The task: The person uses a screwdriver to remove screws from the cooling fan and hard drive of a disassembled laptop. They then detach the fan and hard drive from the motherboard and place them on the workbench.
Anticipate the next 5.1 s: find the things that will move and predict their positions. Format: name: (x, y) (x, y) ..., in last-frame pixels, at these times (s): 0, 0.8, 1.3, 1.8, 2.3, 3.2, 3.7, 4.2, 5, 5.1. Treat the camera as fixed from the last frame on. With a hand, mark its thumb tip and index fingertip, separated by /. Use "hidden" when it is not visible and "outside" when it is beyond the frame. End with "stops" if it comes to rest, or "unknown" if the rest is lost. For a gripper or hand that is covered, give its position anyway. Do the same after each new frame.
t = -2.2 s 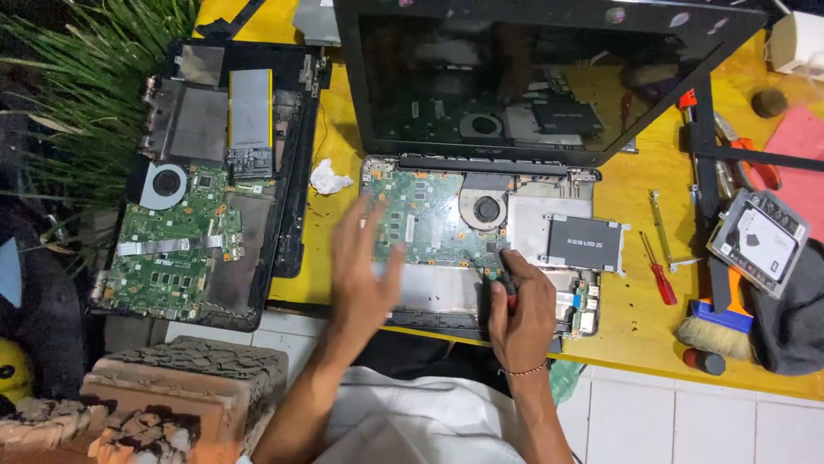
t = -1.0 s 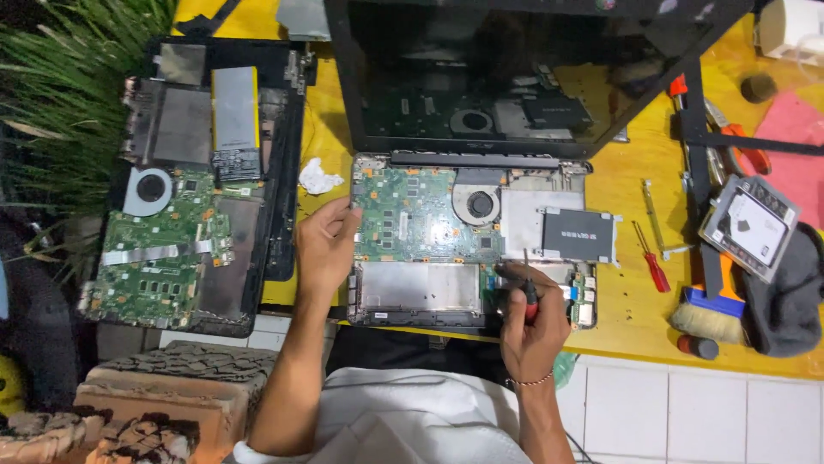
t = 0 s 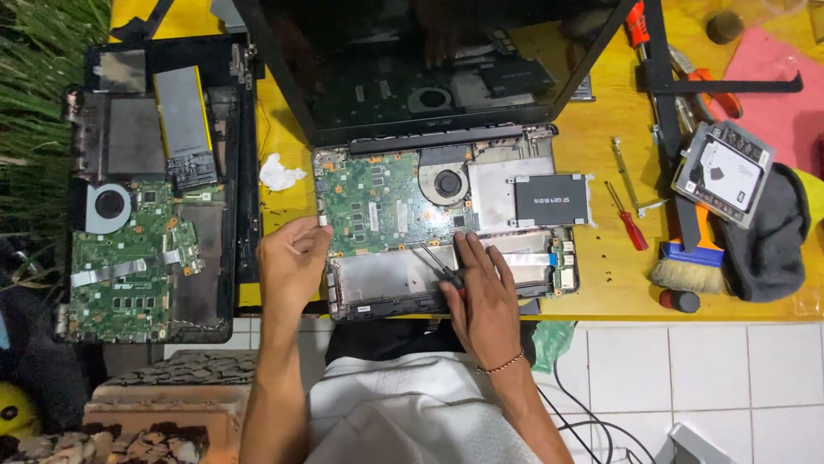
screwdriver with red and black handle: (448, 275) (418, 279) (423, 286) (459, 290) (478, 296) (616, 242) (492, 295) (465, 275) (443, 275) (442, 273)
left hand: (327, 231)/(322, 217) (377, 291)/(377, 274) (382, 300)/(382, 286) (412, 302)/(413, 295) (405, 282)/(404, 281) (393, 274)/(397, 266) (455, 296)/(463, 282) (423, 283)/(431, 278) (401, 251)/(408, 248) (401, 247)/(407, 241)
right hand: (440, 279)/(456, 284) (414, 288)/(420, 285) (426, 294)/(417, 292) (424, 295)/(451, 314) (451, 306)/(465, 319) (604, 241)/(614, 231) (495, 290)/(496, 292) (458, 282)/(456, 257) (444, 284)/(442, 273) (444, 280)/(440, 268)

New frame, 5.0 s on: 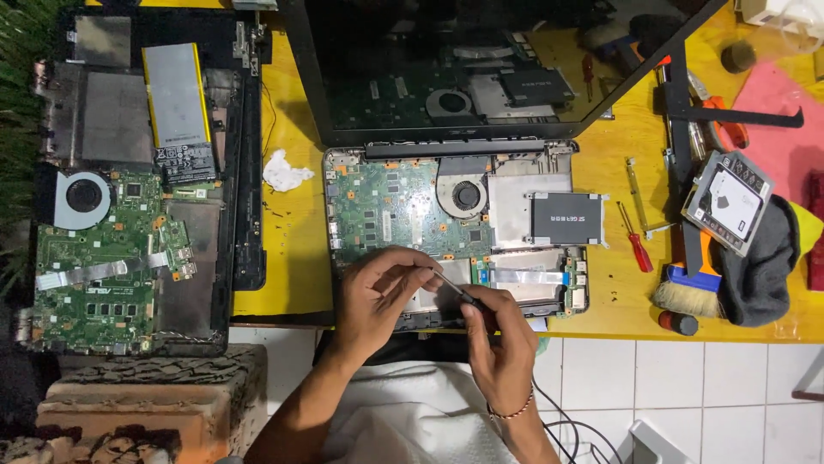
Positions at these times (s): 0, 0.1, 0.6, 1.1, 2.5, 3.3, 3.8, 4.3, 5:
screwdriver with red and black handle: (469, 298) (466, 295) (495, 224) (474, 183) (434, 157) (451, 161) (463, 164) (470, 166) (433, 156)
left hand: (428, 272)/(436, 268) (429, 268)/(435, 262) (412, 185)/(424, 164) (412, 183)/(425, 182) (415, 185)/(425, 177) (418, 183)/(424, 174) (418, 185)/(427, 174) (417, 186)/(425, 177) (415, 183)/(421, 179)
right hand: (470, 307)/(466, 294) (470, 303)/(463, 289) (495, 227)/(498, 218) (486, 191)/(475, 177) (432, 169)/(442, 142) (450, 176)/(435, 152) (463, 180)/(449, 156) (468, 182)/(455, 156) (433, 170)/(435, 148)

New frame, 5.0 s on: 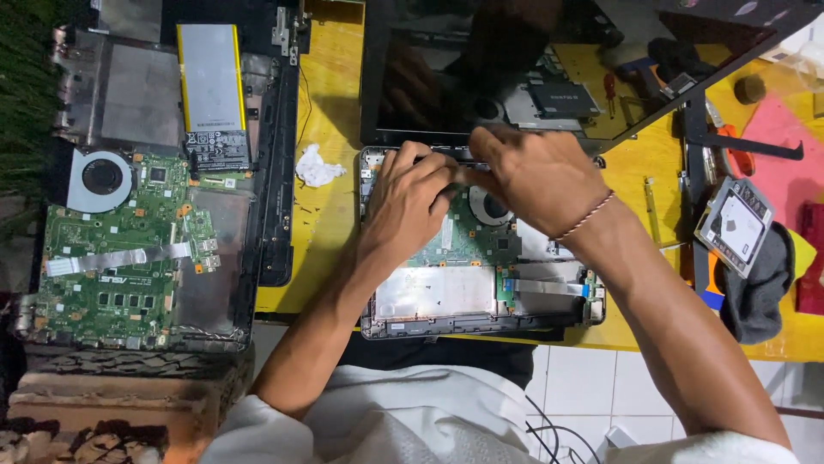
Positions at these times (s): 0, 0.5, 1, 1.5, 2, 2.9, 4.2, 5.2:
screwdriver with red and black handle: (476, 165) (478, 163) (474, 162) (478, 163) (479, 170) (722, 279) (651, 291) (508, 234)
left hand: (448, 189)/(455, 185) (452, 190)/(458, 185) (453, 190)/(458, 185) (452, 189)/(459, 186) (452, 190)/(457, 186) (451, 196)/(469, 190) (464, 194)/(472, 195) (469, 207)/(475, 198)
right hand: (476, 179)/(478, 157) (489, 187)/(474, 151) (483, 182)/(480, 153) (485, 191)/(478, 147) (485, 186)/(475, 152) (735, 284)/(740, 264) (634, 290)/(636, 279) (516, 245)/(505, 240)

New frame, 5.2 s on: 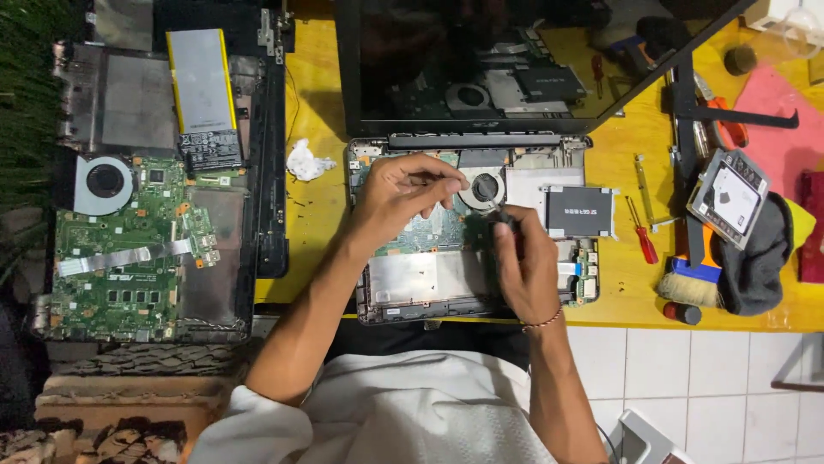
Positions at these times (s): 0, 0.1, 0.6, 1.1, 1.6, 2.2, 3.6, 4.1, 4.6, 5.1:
screwdriver with red and black handle: (497, 215) (494, 219) (494, 221) (497, 221) (533, 223) (516, 224) (522, 225) (519, 221) (511, 223) (502, 216)
left hand: (455, 189)/(461, 180) (459, 190)/(462, 181) (465, 194)/(469, 185) (465, 199)/(468, 192) (458, 192)/(466, 170) (450, 206)/(461, 193) (460, 213)/(458, 213) (459, 212)/(457, 213) (448, 210)/(458, 199) (448, 210)/(457, 200)
right hand: (506, 225)/(495, 221) (495, 228)/(487, 222) (496, 228)/(485, 216) (499, 230)/(494, 206) (537, 231)/(539, 220) (519, 232)/(514, 217) (527, 234)/(525, 219) (521, 227)/(516, 216) (514, 229)/(506, 218) (506, 226)/(497, 218)

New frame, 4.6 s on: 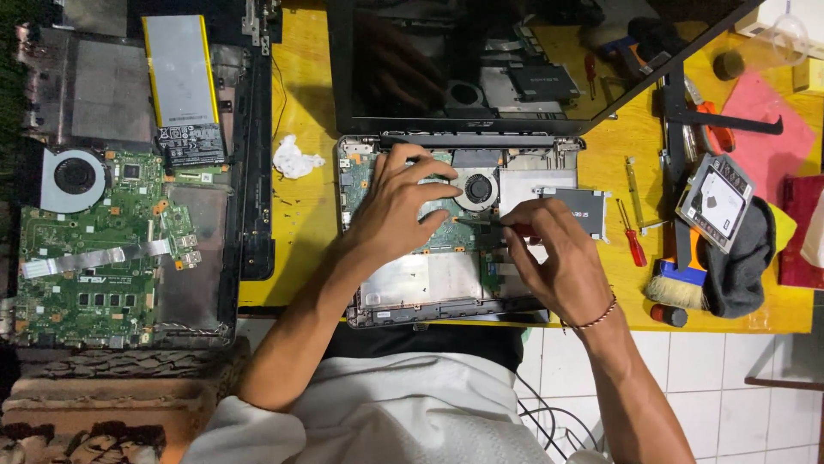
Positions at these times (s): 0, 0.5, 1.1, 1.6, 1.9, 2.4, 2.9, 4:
screwdriver with red and black handle: (507, 227) (498, 220) (468, 217) (468, 214) (468, 216) (463, 214) (465, 208) (466, 208)
right hand: (510, 233)/(502, 222) (502, 230)/(493, 222) (489, 234)/(457, 194) (479, 217)/(464, 191) (489, 236)/(453, 177) (470, 219)/(467, 198) (461, 214)/(474, 199) (470, 214)/(475, 198)

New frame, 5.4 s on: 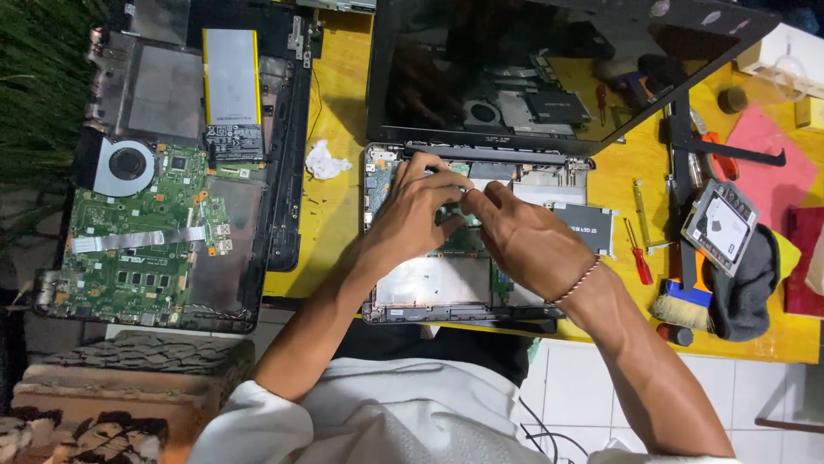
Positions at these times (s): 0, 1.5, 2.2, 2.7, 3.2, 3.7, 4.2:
screwdriver with red and black handle: (474, 217) (665, 353) (622, 260) (651, 299) (594, 292) (542, 293) (484, 321)
left hand: (461, 221)/(461, 211) (471, 243)/(472, 230) (423, 292)/(417, 263) (417, 290)/(415, 267) (550, 323)/(558, 304) (526, 301)/(533, 296) (441, 308)/(448, 300)
right hand: (487, 230)/(464, 202) (650, 333)/(648, 332) (613, 263)/(625, 253) (633, 285)/(630, 288) (575, 293)/(552, 305) (520, 289)/(512, 303) (490, 328)/(479, 316)

